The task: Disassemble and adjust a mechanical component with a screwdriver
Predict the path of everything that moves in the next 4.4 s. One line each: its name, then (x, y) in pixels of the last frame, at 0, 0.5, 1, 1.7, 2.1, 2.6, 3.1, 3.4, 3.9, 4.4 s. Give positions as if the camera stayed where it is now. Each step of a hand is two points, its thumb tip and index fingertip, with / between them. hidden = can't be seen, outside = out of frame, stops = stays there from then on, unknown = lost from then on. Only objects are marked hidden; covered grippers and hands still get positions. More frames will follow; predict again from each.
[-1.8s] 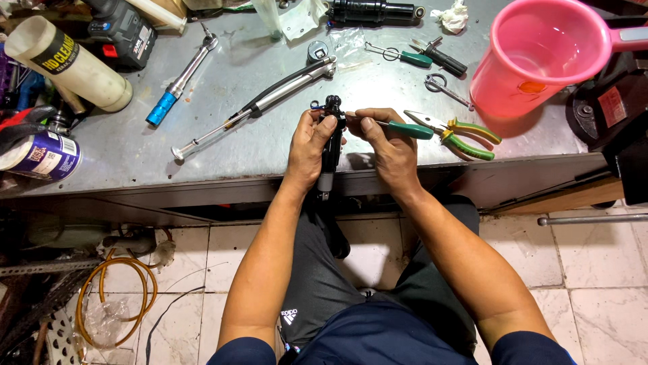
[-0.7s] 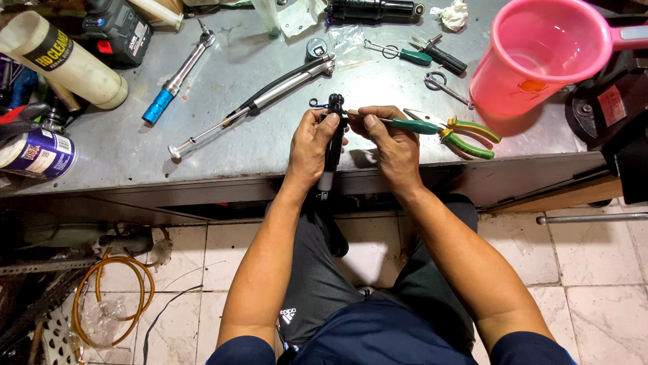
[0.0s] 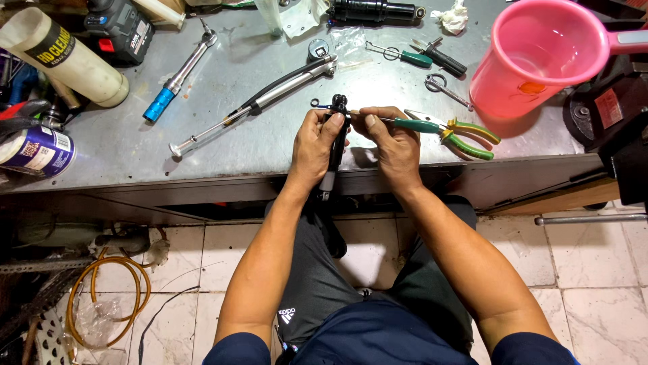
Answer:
black shock absorber with blue lever: (336, 144) (337, 144) (337, 145) (336, 145) (337, 145) (337, 144) (335, 145) (335, 147) (339, 163) (336, 185)
green-handled straight screwdriver: (403, 124) (403, 124) (403, 124) (405, 124) (405, 124) (406, 126) (405, 127) (411, 125) (418, 82) (427, 91)
left hand: (341, 114)/(338, 117) (342, 115)/(338, 118) (343, 116)/(338, 119) (341, 116)/(337, 118) (343, 117)/(338, 120) (343, 117)/(338, 118) (343, 117)/(338, 118) (338, 119)/(336, 118) (335, 161)/(342, 137) (324, 178)/(344, 161)
right hand: (367, 116)/(363, 111) (367, 117)/(363, 111) (366, 117)/(363, 111) (367, 116)/(363, 111) (366, 117)/(362, 112) (366, 117)/(362, 112) (365, 119)/(361, 113) (372, 118)/(366, 114) (423, 88)/(440, 77) (346, 186)/(351, 167)

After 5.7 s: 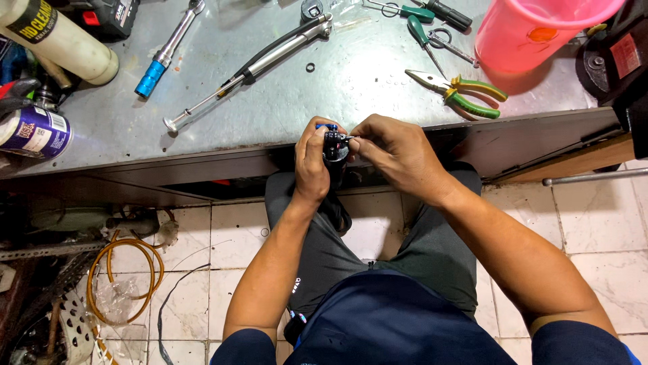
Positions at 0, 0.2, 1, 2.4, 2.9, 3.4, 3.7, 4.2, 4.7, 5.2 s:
black shock absorber with blue lever: (335, 152) (337, 150) (335, 153) (347, 183) (351, 184) (369, 193) (374, 196) (372, 198) (385, 221) (387, 224)
small black knob with metal pin: (348, 139) (350, 137) (364, 109) (369, 138) (372, 140) (391, 154) (394, 160) (392, 173) (393, 200) (393, 204)
left hand: (322, 127)/(344, 136) (325, 125)/(345, 134) (324, 126)/(342, 131) (343, 154)/(363, 139) (346, 157)/(365, 140) (366, 169)/(384, 154) (371, 174)/(387, 159) (371, 176)/(388, 173) (388, 202)/(398, 195) (388, 205)/(397, 198)
right hand: (351, 138)/(350, 140) (353, 135)/(350, 137) (371, 112)/(367, 120) (376, 139)/(372, 150) (378, 141)/(371, 151) (395, 156)/(387, 165) (399, 163)/(391, 170) (397, 174)/(389, 183) (399, 200)/(393, 205) (398, 206)/(399, 202)

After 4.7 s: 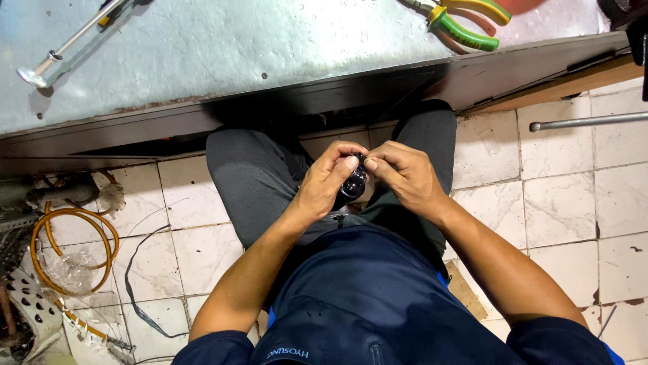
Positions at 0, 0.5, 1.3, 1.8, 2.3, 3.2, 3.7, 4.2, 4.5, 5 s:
black shock absorber with blue lever: (352, 185) (355, 188) (328, 160) (309, 160) (298, 159) (320, 164) stops
green-handled hook pick: outside outside outside hidden hidden (342, 137) (345, 138) stops
small black knob with metal pin: (361, 158) (361, 163) (331, 130) (309, 129) (298, 132) (324, 141) stops
left hand: (356, 162)/(367, 152) (356, 166)/(366, 156) (320, 133)/(330, 127) (298, 133)/(309, 125) (287, 136)/(297, 129) (316, 145)/(323, 136) stops
right hand: (368, 158)/(361, 163) (367, 165)/(369, 160) outside unknown

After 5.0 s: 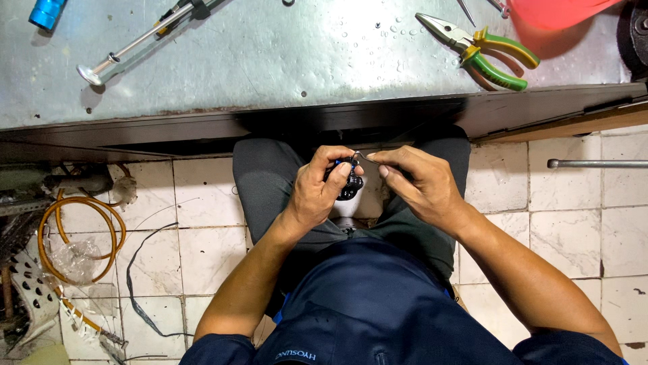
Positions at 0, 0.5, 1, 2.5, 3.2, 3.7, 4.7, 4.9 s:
green-handled hook pick: (384, 163) (387, 166) (387, 167) (388, 169) (388, 168) (388, 172) (388, 170) (389, 176)
right hand: (381, 165)/(371, 157) (382, 166)/(373, 157) (382, 166)/(371, 158) (382, 168)/(371, 160) (382, 169)/(374, 161) (382, 171)/(371, 164) (383, 168)/(373, 161) (391, 174)/(382, 170)

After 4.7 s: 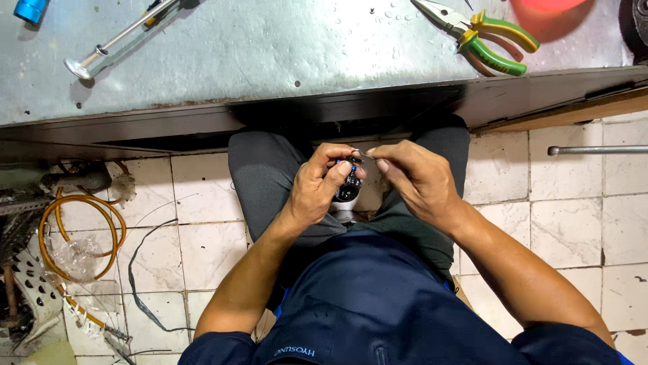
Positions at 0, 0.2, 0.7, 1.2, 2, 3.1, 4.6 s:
small black knob with metal pin: (355, 157) (357, 159) (358, 161) (361, 164) (361, 166) (361, 166) (369, 151)
right hand: (380, 159)/(370, 151) (388, 165)/(379, 161) (382, 164)/(374, 159) (383, 166)/(369, 158) (382, 168)/(370, 161) (384, 169)/(370, 162) (376, 159)/(382, 160)

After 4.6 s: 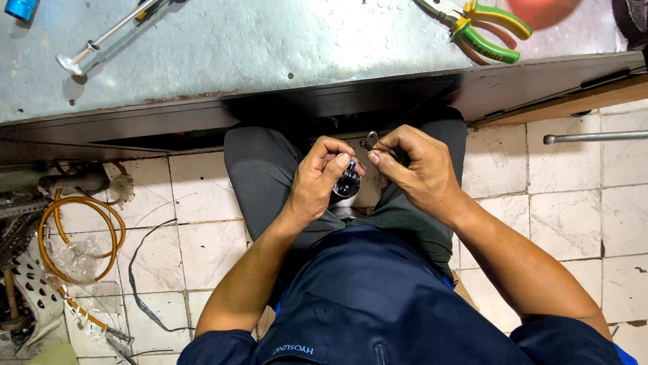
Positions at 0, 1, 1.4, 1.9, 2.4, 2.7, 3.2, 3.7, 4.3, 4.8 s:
black shock absorber with blue lever: (345, 182) (325, 178) (313, 170) (306, 166) (312, 164) (310, 156) (293, 4) outside outside outside
green-handled hook pick: (392, 151) (390, 32) outside (377, 1) (383, 7) stops
small black knob with metal pin: (364, 144) (366, 34) outside outside stops
left hand: (347, 154)/(353, 151) (311, 147)/(324, 147) (294, 135)/(310, 136) (282, 126)/(300, 128) (291, 113)/(311, 112) (297, 99)/(319, 101) outside outside outside outside
right hand: (371, 151)/(377, 153) (385, 36)/(389, 33) (376, 4)/outside (368, 4)/outside (330, 160)/(321, 151) (335, 151)/(328, 136) (280, 53)/(294, 17) (274, 27)/(287, 2) stops

